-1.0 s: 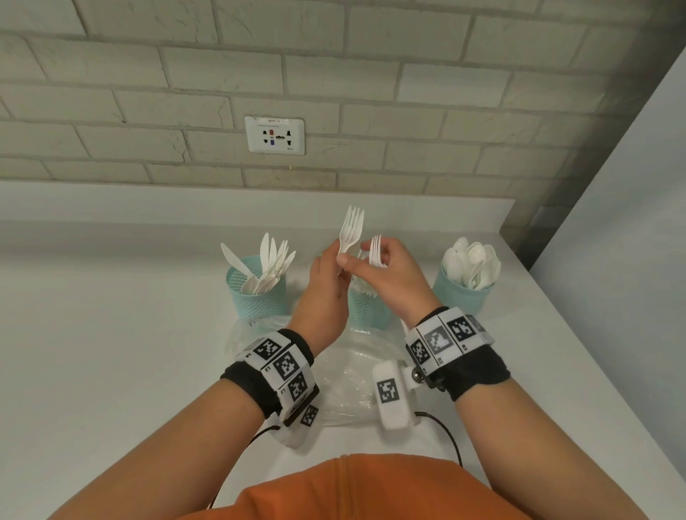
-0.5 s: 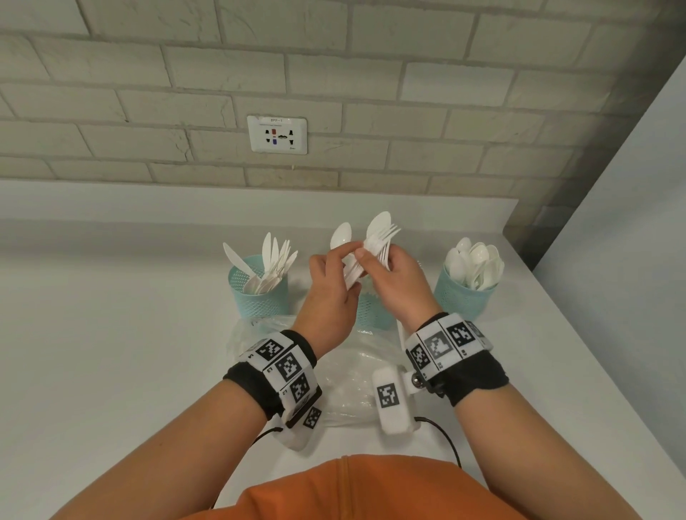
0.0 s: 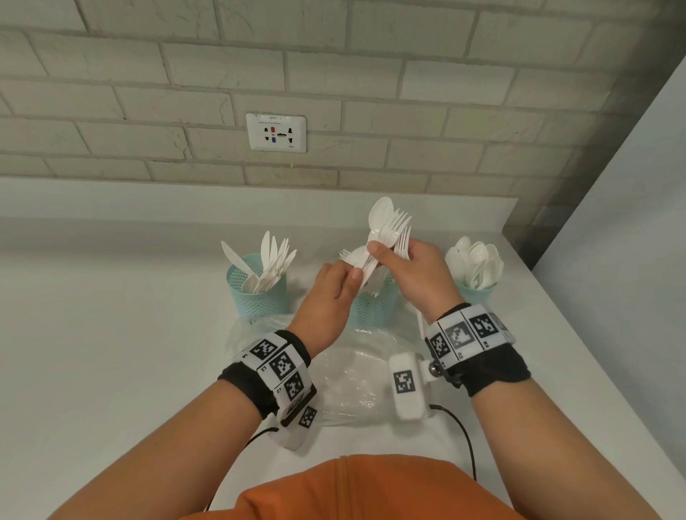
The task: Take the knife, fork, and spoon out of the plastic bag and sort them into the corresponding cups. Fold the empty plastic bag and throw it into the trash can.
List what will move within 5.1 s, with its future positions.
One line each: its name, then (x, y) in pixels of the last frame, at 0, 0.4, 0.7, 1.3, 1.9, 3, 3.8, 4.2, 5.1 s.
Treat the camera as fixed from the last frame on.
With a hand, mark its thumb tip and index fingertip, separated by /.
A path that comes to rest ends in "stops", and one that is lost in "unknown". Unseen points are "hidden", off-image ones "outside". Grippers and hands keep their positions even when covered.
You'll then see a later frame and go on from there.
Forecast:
bunch of white plastic forks: (388, 242) (386, 242) (392, 234) (401, 237) (387, 260) hidden hidden hidden hidden
pair of white plastic spoons: (368, 234) (357, 234) (352, 231) (338, 233) (335, 230) (397, 233) (540, 234) (481, 257) hidden
left hand: (362, 267)/(361, 285) (357, 267)/(350, 278) (342, 256)/(343, 272) (330, 261)/(330, 274) (326, 261)/(328, 271) (375, 262)/(377, 242) (470, 284)/(458, 270) (466, 280)/(453, 267) (253, 360)/(231, 335)
right hand: (374, 240)/(370, 250) (374, 241)/(371, 255) (387, 231)/(381, 241) (391, 242)/(394, 246) (365, 264)/(387, 245) (399, 240)/(389, 244) (518, 236)/(513, 246) (478, 273)/(485, 262) (411, 360)/(424, 361)

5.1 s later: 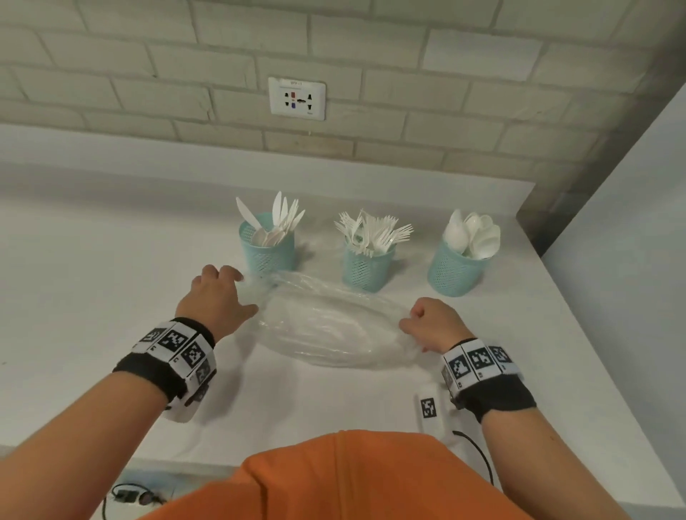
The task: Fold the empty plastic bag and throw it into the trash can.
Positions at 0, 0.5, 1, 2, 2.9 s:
clear plastic bag: (330, 322) (333, 320) (328, 315) (331, 292) (318, 290)
left hand: (257, 307)/(239, 283) (276, 283)/(277, 295) (221, 285)/(214, 257) (248, 308)/(231, 279) (315, 300)/(332, 235)
right hand: (403, 322)/(415, 322) (399, 321)/(397, 320) (444, 330)/(445, 311) (416, 299)/(431, 289) (334, 284)/(377, 260)

